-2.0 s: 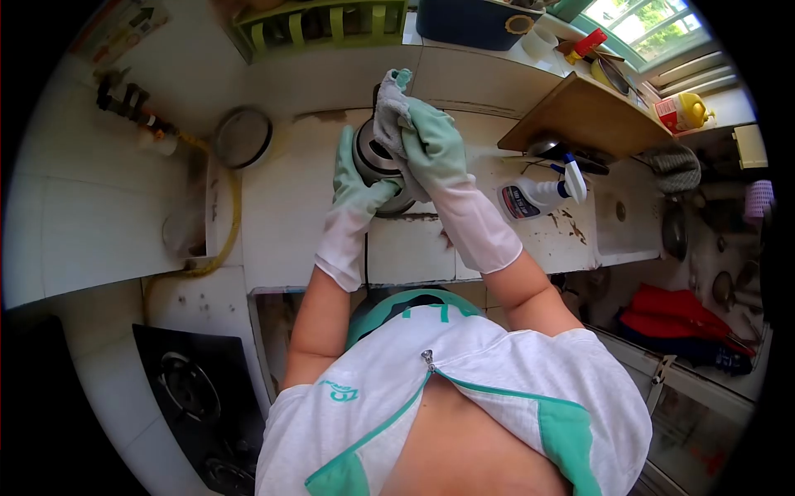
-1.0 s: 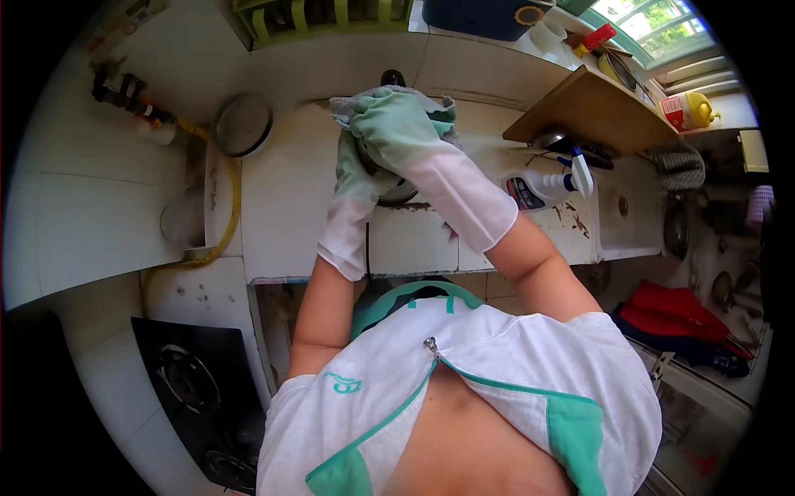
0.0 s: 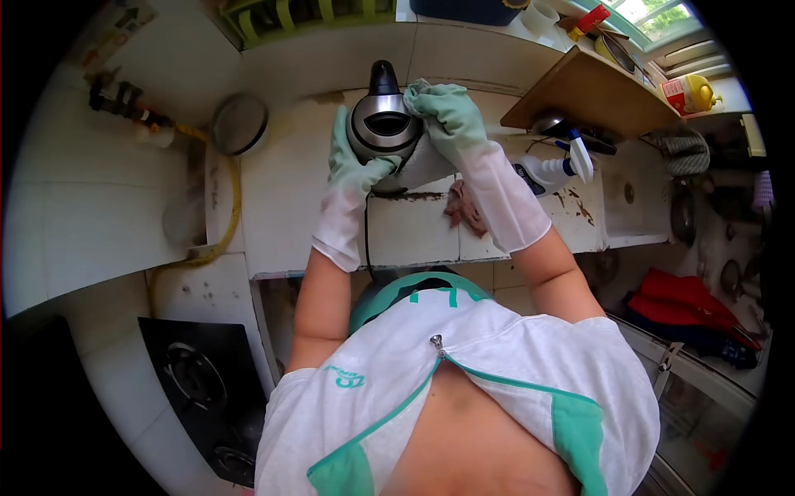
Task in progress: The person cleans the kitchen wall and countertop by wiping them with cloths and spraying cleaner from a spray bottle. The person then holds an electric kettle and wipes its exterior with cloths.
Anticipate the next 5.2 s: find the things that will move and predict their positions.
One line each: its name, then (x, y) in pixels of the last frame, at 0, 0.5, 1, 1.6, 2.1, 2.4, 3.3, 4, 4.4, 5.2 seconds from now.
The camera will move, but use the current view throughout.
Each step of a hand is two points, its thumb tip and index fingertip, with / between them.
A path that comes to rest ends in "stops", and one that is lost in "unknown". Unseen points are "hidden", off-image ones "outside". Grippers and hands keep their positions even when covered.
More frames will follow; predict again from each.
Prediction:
grey and green cloth: (425, 146) (399, 188) (414, 182) (505, 166) (464, 205) stops
pink scouring cloth: (465, 206) (465, 206) (465, 206) (465, 206) (496, 231) (483, 196) (467, 184) (352, 139) (351, 132) (365, 126)
left hand: (388, 161)/(343, 111) (388, 163)/(346, 115) (390, 161)/(344, 114) (399, 160)/(355, 108) (394, 159)/(344, 106) (405, 153)/(350, 98) (422, 212)/(438, 185) (397, 141)/(386, 96) (398, 146)/(376, 88) (396, 149)/(372, 86)
right hand: (416, 112)/(404, 103) (389, 143)/(371, 126) (417, 137)/(401, 129) (482, 191)/(490, 179) (507, 205)/(498, 200) (511, 182)/(503, 168) (477, 151)/(464, 141) (376, 146)/(381, 129) (395, 141)/(387, 125) (401, 138)/(384, 109)

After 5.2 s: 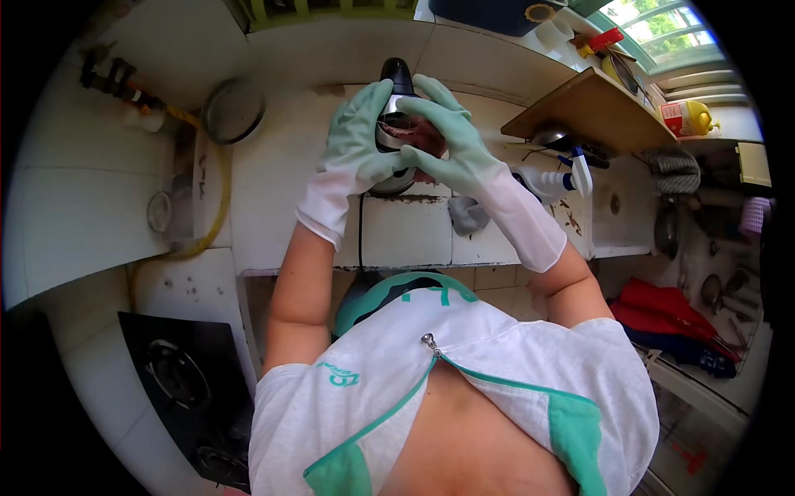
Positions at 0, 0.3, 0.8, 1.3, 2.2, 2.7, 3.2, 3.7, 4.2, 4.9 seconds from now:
pink scouring cloth: (417, 136) (417, 136) (388, 135) (445, 120) (425, 178) (404, 189) (435, 165) (493, 208) (477, 201) (481, 189)
white spray bottle: (548, 182) (548, 182) (548, 182) (548, 182) (548, 182) (548, 182) (548, 182) (548, 182) (548, 186) (529, 234)
left hand: (406, 152)/(387, 85) (412, 154)/(384, 85) (405, 154)/(386, 86) (413, 154)/(384, 85) (406, 156)/(384, 86) (405, 147)/(387, 85) (413, 157)/(385, 85) (494, 213)/(475, 165) (468, 181)/(470, 181) (470, 179)/(475, 172)
right hand: (415, 142)/(402, 110) (425, 136)/(415, 117) (400, 138)/(403, 138) (436, 105)/(440, 83) (408, 137)/(404, 135) (387, 140)/(389, 138) (441, 137)/(430, 121) (502, 212)/(492, 172) (551, 190)/(567, 164) (513, 233)/(506, 213)

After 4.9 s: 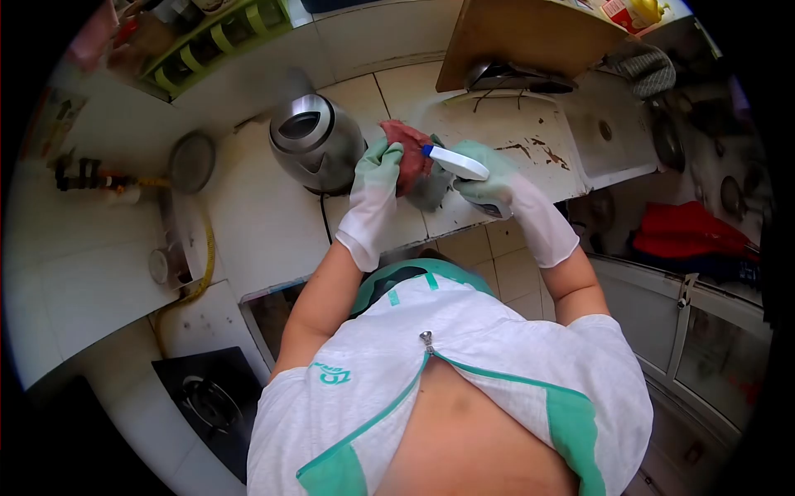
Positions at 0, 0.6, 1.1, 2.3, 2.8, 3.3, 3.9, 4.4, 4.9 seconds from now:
pink scouring cloth: (409, 154) (406, 159) (395, 156) (388, 146) (391, 159) (390, 165) (355, 146) (290, 130) (299, 137)
white spray bottle: (473, 182) (477, 183) (517, 150) (520, 154) (532, 154) (515, 156) stops
left hand: (398, 149)/(403, 140) (394, 153)/(399, 141) (380, 150)/(385, 147) (367, 142)/(375, 136) (374, 138)/(381, 141) (375, 147)/(385, 144) (326, 147)/(313, 119) (317, 144)/(285, 97) (316, 143)/(282, 105)
right hand: (459, 187)/(444, 169) (461, 185)/(449, 159) (513, 141)/(520, 112) (519, 137)/(530, 111) (522, 158)/(549, 141) (456, 198)/(463, 174) (383, 123)/(371, 114) (304, 140)/(294, 127) (306, 128)/(269, 116)

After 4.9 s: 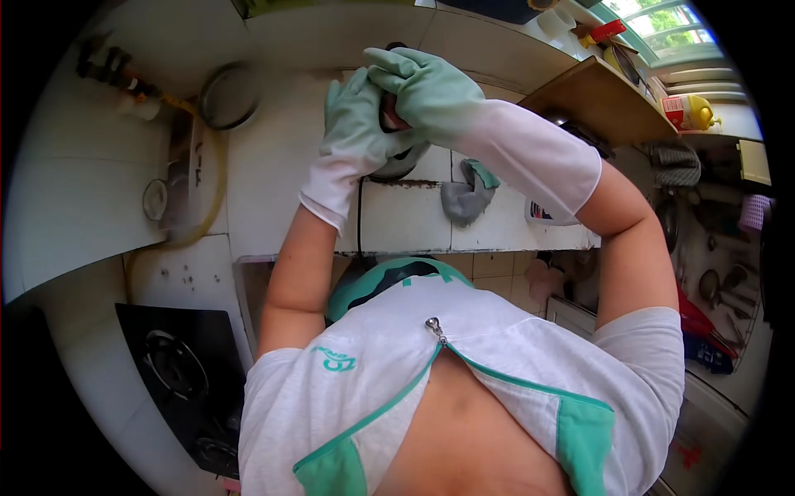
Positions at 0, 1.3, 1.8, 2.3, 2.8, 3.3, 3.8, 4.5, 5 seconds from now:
pink scouring cloth: (391, 115) (436, 87) (400, 103) (397, 93) (416, 101) (416, 104) (393, 107) (392, 101) (451, 126)
left hand: (415, 131)/(399, 78) (422, 134)/(391, 70) (422, 133)/(399, 74) (420, 131)/(398, 79) (416, 126)/(390, 72) (413, 124)/(395, 76) (430, 135)/(406, 82) (410, 125)/(385, 67) (427, 135)/(374, 64)
right hand: (402, 110)/(369, 81) (440, 99)/(429, 86) (426, 99)/(404, 83) (425, 103)/(398, 90) (439, 107)/(418, 94) (426, 113)/(411, 99) (416, 110)/(397, 87) (398, 99)/(386, 86) (466, 132)/(447, 107)

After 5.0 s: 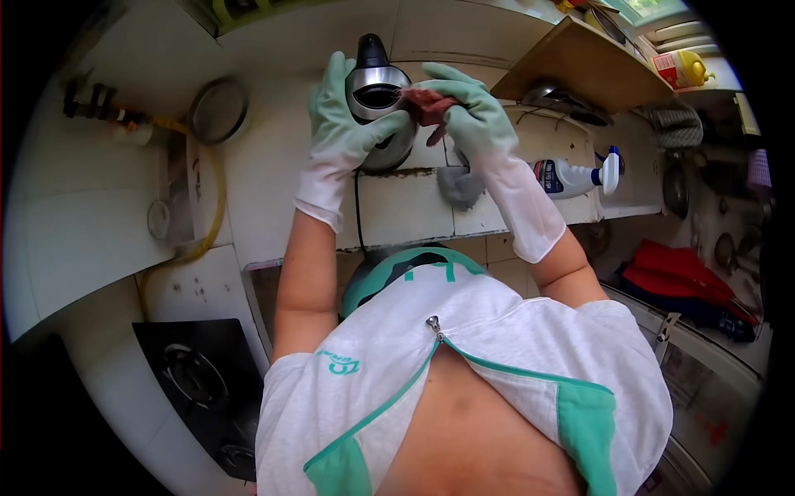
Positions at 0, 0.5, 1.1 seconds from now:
grey and green cloth: (460, 185) (473, 180) (431, 110)
pink scouring cloth: (429, 108) (506, 139) hidden
left hand: (405, 120)/(341, 60) (416, 118)/(353, 60) (404, 103)/(373, 66)
right hand: (444, 112)/(419, 89) (475, 170)/(490, 156) (462, 82)/(461, 68)

